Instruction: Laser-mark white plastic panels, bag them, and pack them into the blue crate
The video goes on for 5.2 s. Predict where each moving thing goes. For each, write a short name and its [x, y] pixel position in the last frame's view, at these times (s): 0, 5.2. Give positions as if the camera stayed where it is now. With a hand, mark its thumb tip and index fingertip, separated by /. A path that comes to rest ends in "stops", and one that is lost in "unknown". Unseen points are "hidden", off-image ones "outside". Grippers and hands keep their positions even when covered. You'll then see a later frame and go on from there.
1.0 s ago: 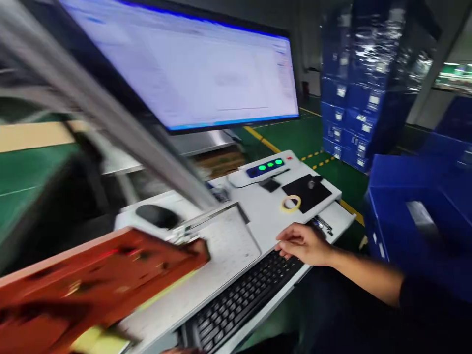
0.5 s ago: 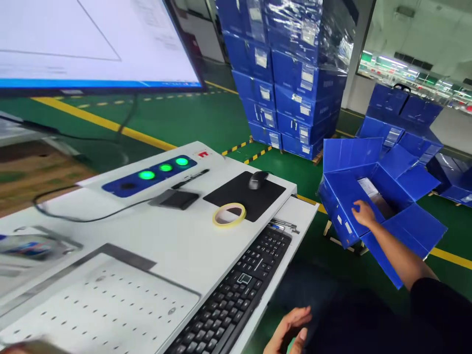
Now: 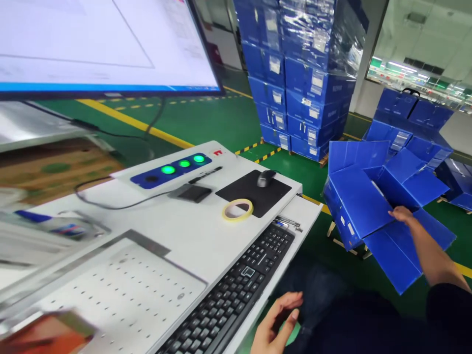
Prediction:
left hand: [297, 306]/[301, 294] outside

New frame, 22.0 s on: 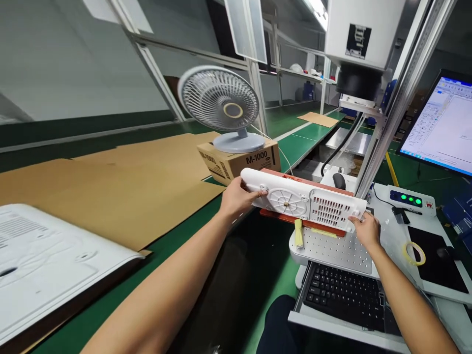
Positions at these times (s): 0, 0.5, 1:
right hand: [351, 217]/[354, 215] [350, 217]/[356, 218] [384, 242]/[387, 232]

